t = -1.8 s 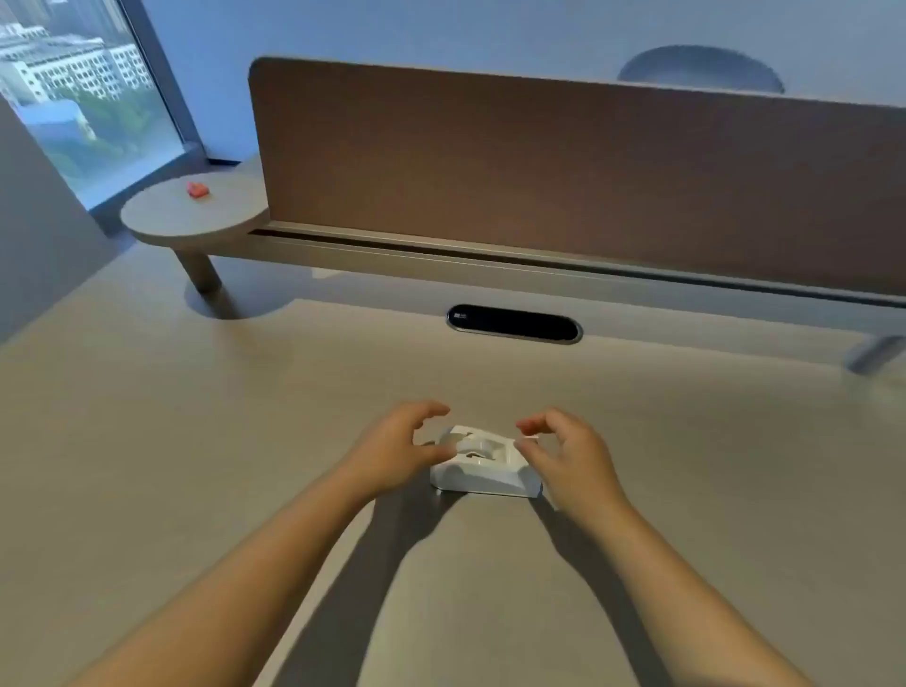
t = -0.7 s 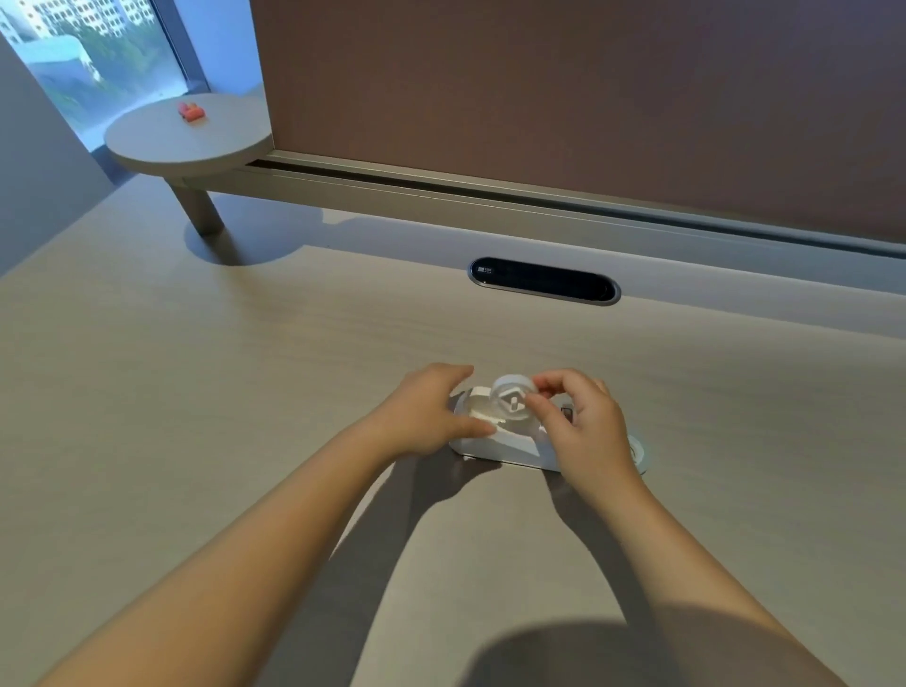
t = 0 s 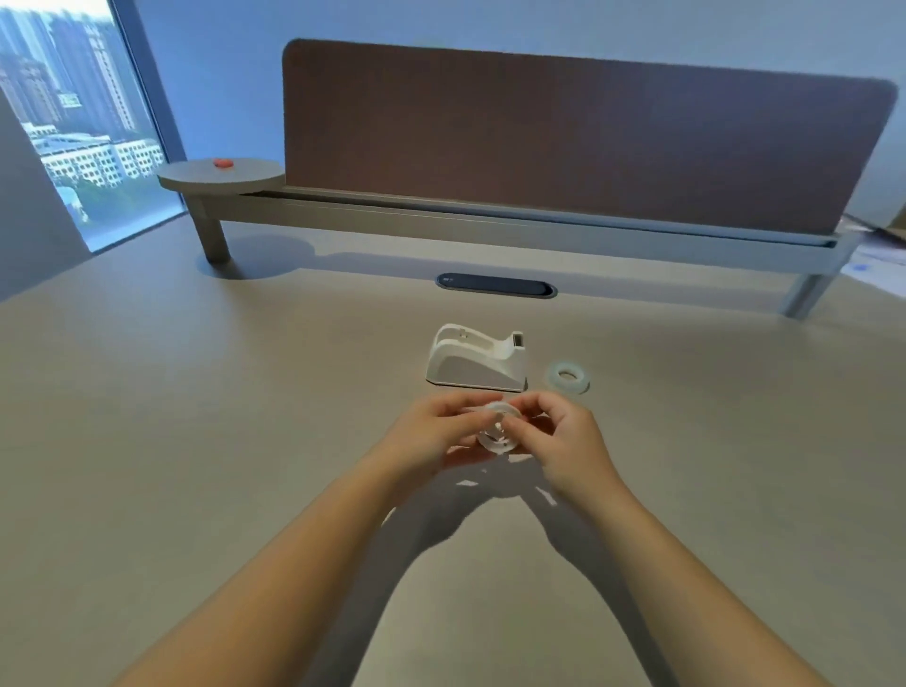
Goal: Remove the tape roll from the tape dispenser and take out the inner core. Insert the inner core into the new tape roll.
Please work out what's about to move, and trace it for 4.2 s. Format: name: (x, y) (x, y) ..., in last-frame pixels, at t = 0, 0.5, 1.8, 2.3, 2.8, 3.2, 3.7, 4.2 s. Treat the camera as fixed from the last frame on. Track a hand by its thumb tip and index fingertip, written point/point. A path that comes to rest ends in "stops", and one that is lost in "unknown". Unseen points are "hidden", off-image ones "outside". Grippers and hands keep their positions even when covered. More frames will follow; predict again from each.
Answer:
nearly empty white tape roll: (498, 426) (553, 450) hidden (535, 433) stops
white plastic inner core: (498, 431) (497, 423) (648, 403) (597, 384) (545, 387) (545, 391) (542, 389) (541, 404)
full pale blue tape roll: (568, 377) (568, 377) (575, 381) (545, 380) (525, 389) (532, 392) (540, 389) (539, 403)
left hand: (499, 409)/(516, 398) (499, 411)/(501, 407) (571, 376)/(563, 373) (538, 367)/(552, 372) (523, 380)/(542, 390) (527, 383)/(545, 396) (527, 372)/(545, 377) (534, 398)/(532, 400)
right hand: (492, 412)/(493, 410) (551, 434)/(561, 434) (634, 408)/(640, 390) (592, 383)/(593, 361) (539, 388)/(540, 370) (537, 388)/(539, 373) (557, 372)/(565, 354) (540, 392)/(543, 393)

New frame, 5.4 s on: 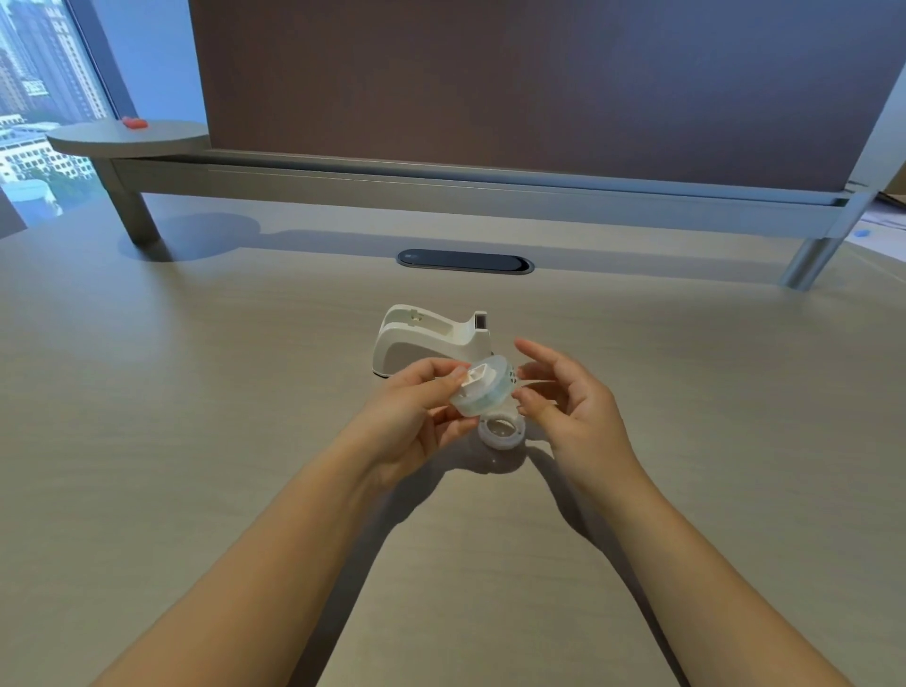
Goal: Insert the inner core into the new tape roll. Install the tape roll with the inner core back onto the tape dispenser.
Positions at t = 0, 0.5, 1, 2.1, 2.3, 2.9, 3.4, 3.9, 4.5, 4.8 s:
white plastic inner core: (477, 378) (488, 409) (464, 383) (418, 325) stops
full pale blue tape roll: (484, 385) (488, 397) (465, 376) (424, 319) (420, 319) (426, 322) (417, 323) stops
left hand: (473, 371)/(485, 372) (480, 378)/(493, 375) (454, 352)/(471, 352) (417, 302)/(424, 301) (412, 302)/(424, 296) (408, 297)/(420, 301) (405, 323)/(400, 293) (408, 321)/(400, 291) stops
right hand: (514, 379)/(511, 334) (492, 397)/(494, 387) (474, 368)/(469, 353) (432, 340)/(455, 296) (433, 341)/(455, 297) (432, 341)/(452, 301) (439, 289)/(436, 287) (428, 284)/(431, 309) (449, 284)/(459, 288) (501, 277)/(494, 277)

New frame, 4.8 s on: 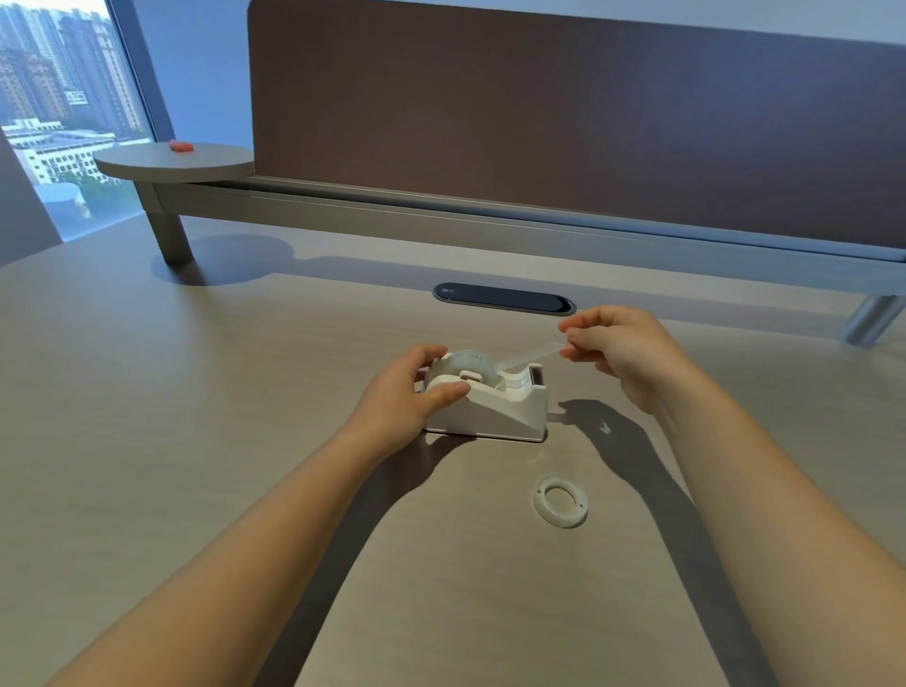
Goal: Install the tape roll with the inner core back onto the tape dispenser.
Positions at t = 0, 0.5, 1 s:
right hand: (560, 329)/(554, 331) (540, 371)/(558, 365) (532, 384)/(537, 400)

